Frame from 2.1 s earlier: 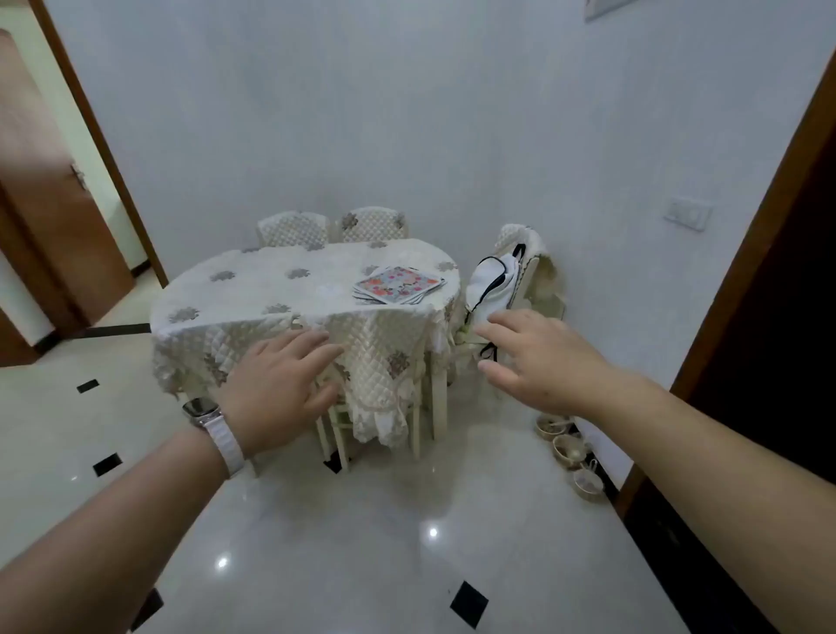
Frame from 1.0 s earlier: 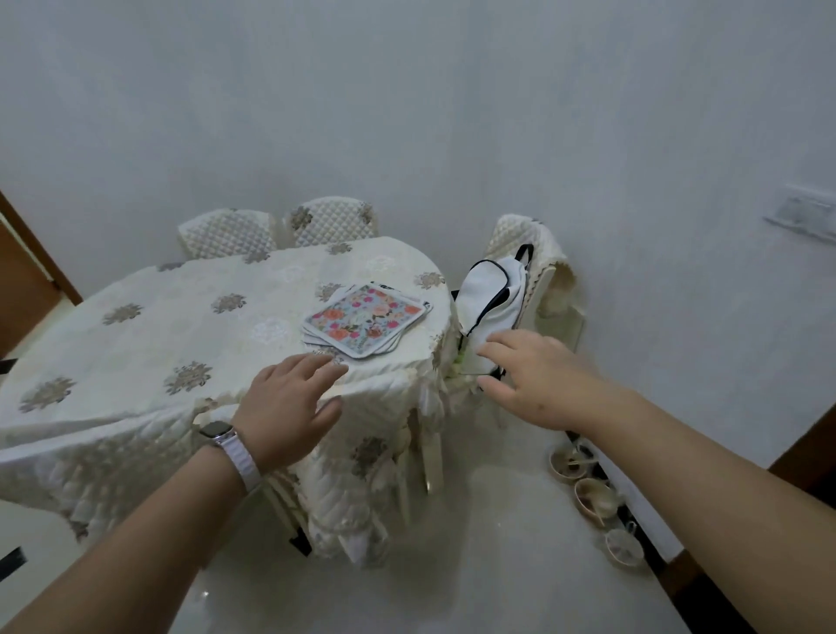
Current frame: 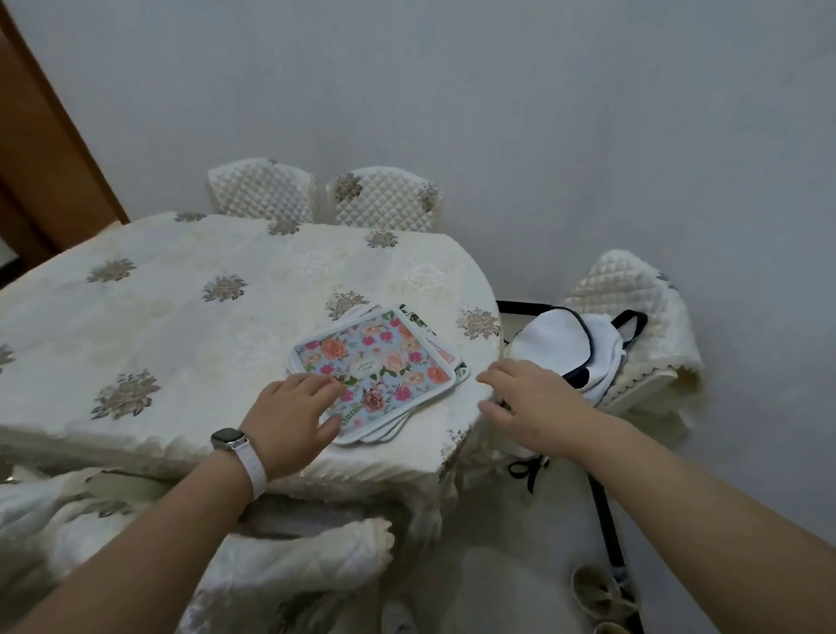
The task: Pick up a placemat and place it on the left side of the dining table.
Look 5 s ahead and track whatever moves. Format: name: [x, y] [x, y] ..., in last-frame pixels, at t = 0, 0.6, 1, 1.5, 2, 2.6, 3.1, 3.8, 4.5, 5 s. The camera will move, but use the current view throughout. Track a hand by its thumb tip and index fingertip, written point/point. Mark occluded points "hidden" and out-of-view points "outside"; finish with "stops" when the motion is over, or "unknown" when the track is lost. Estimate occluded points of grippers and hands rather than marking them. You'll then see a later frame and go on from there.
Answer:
blue floral placemat: [374, 371] [374, 371] [370, 369] [371, 371] [368, 379] [383, 362] [389, 362] [414, 361] [397, 368] [321, 423]
left hand: [339, 414]/[340, 396] [313, 380]/[313, 364] [324, 403]/[318, 393] [339, 407]/[321, 396] [331, 425]/[322, 417] [369, 411]/[360, 407] [366, 380]/[359, 377] [366, 345]/[362, 349] [356, 375]/[352, 376] [281, 478]/[270, 470]
right hand: [480, 399]/[475, 372] [418, 333]/[419, 324] [420, 356]/[424, 349] [422, 357]/[424, 355] [432, 347]/[430, 348] [441, 363]/[441, 353] [440, 371]/[437, 355] [468, 345]/[466, 338] [445, 330]/[441, 326] [372, 356]/[361, 349]

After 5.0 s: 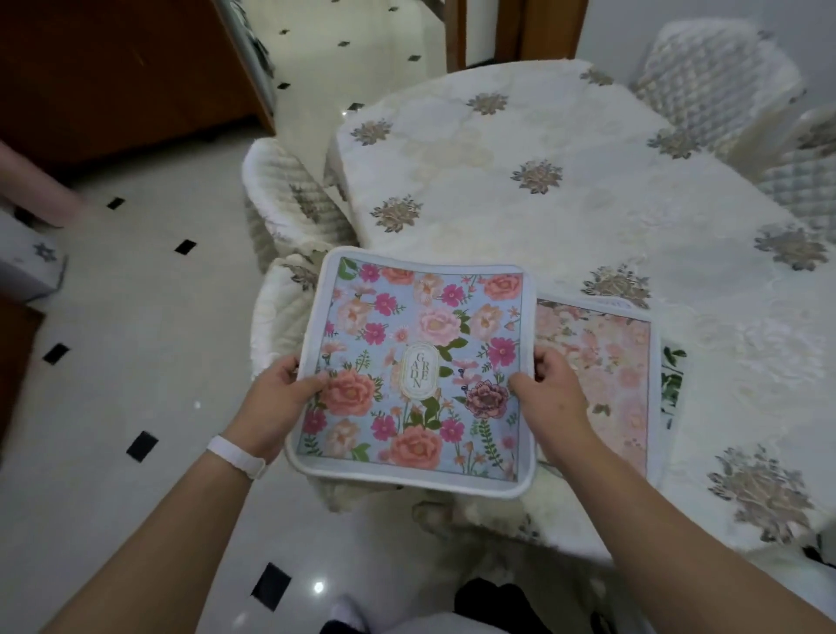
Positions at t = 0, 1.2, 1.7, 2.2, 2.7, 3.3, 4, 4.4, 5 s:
blue floral placemat: [418, 370] outside outside [46, 234] [105, 165] [216, 134] [334, 130] [370, 162] [396, 184]
left hand: [327, 376]/[332, 361] outside outside outside [42, 158]/[51, 162] [162, 102]/[169, 106] [298, 86]/[303, 91] [345, 115]/[348, 122] [378, 148]/[378, 154]
right hand: [513, 373]/[512, 353] [38, 448]/[28, 435] [71, 288]/[65, 277] [106, 210]/[105, 200] [122, 146]/[132, 137] [222, 133]/[230, 128] [347, 135]/[355, 134] [376, 175]/[392, 177] [405, 200]/[414, 199]

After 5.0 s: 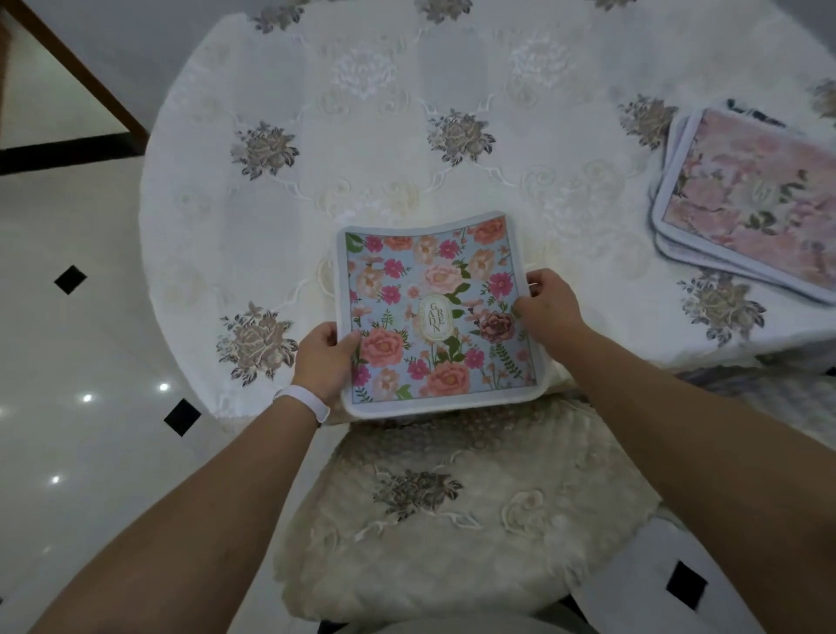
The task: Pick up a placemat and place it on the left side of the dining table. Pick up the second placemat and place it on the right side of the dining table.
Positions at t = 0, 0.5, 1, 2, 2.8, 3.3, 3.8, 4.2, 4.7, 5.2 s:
left hand: [354, 330]/[357, 334] [364, 376]/[346, 342] [378, 421]/[345, 365] [378, 420]/[351, 369] [404, 415]/[395, 382] [412, 456]/[403, 407] outside/[421, 556] outside outside outside
right hand: [517, 299]/[519, 285] [515, 345]/[526, 313] [508, 407]/[518, 342] [508, 397]/[515, 337] [538, 367]/[533, 338] [567, 409]/[554, 373] [631, 590]/[616, 509] outside outside outside

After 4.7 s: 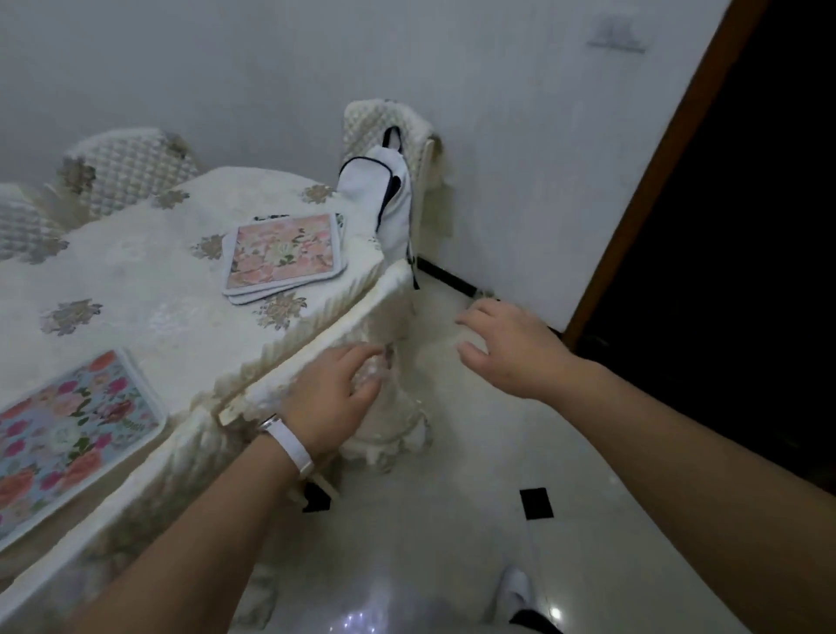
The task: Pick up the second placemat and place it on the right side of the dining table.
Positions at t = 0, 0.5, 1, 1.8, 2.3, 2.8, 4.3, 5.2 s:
pink floral placemat: [282, 251] [282, 251] [282, 251] [282, 251] [282, 251] [282, 251] [293, 250] [302, 233]
left hand: [380, 373]/[383, 354] [523, 318]/[511, 306] [530, 249]/[516, 247] [463, 176]/[454, 175] [434, 146]/[422, 149] [387, 167]/[372, 180] [302, 261]/[301, 269] [334, 240]/[328, 246]
right hand: [460, 340]/[458, 318] [622, 308]/[607, 290] [606, 239]/[596, 230] [507, 162]/[498, 158] [464, 131]/[451, 134] [403, 141]/[389, 146] [317, 209]/[310, 213] [337, 208]/[331, 205]

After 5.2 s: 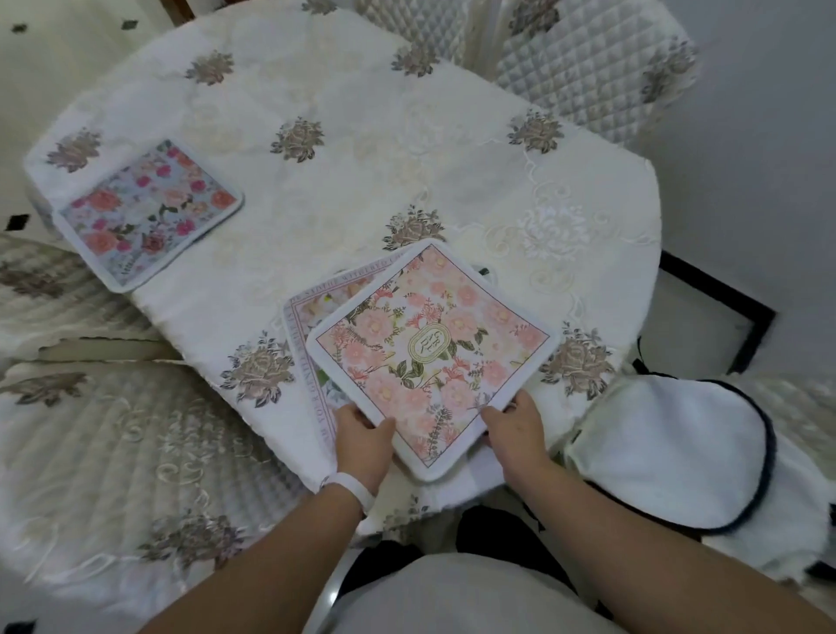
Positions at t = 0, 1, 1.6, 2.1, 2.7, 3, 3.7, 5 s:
pink floral placemat: [430, 349] [470, 343] [446, 331] [328, 358] outside outside outside outside
left hand: [391, 418]/[375, 408] [401, 333]/[391, 311] [376, 342]/[371, 328] [239, 411]/[228, 406] outside outside outside outside
right hand: [485, 409]/[490, 394] [559, 368]/[550, 353] [536, 321]/[529, 307] [418, 311]/[406, 296] [57, 525]/[32, 508] outside outside outside

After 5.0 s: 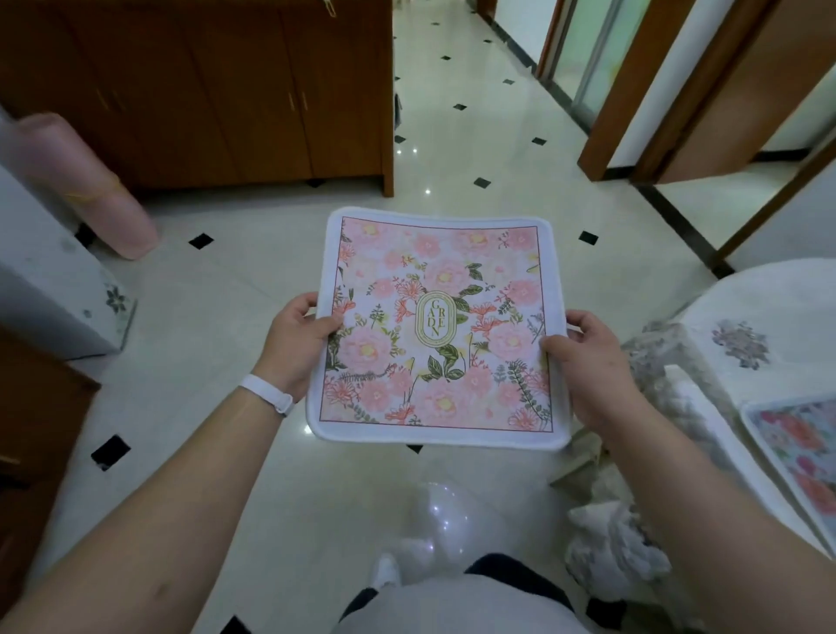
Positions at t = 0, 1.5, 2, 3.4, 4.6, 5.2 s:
pink floral placemat: [436, 322] [633, 150] [677, 116] outside outside outside
left hand: [342, 318]/[341, 304] [590, 132]/[590, 134] [641, 99]/[644, 102] outside outside outside
right hand: [549, 342]/[548, 319] [689, 169]/[692, 165] [725, 133]/[733, 131] outside outside outside

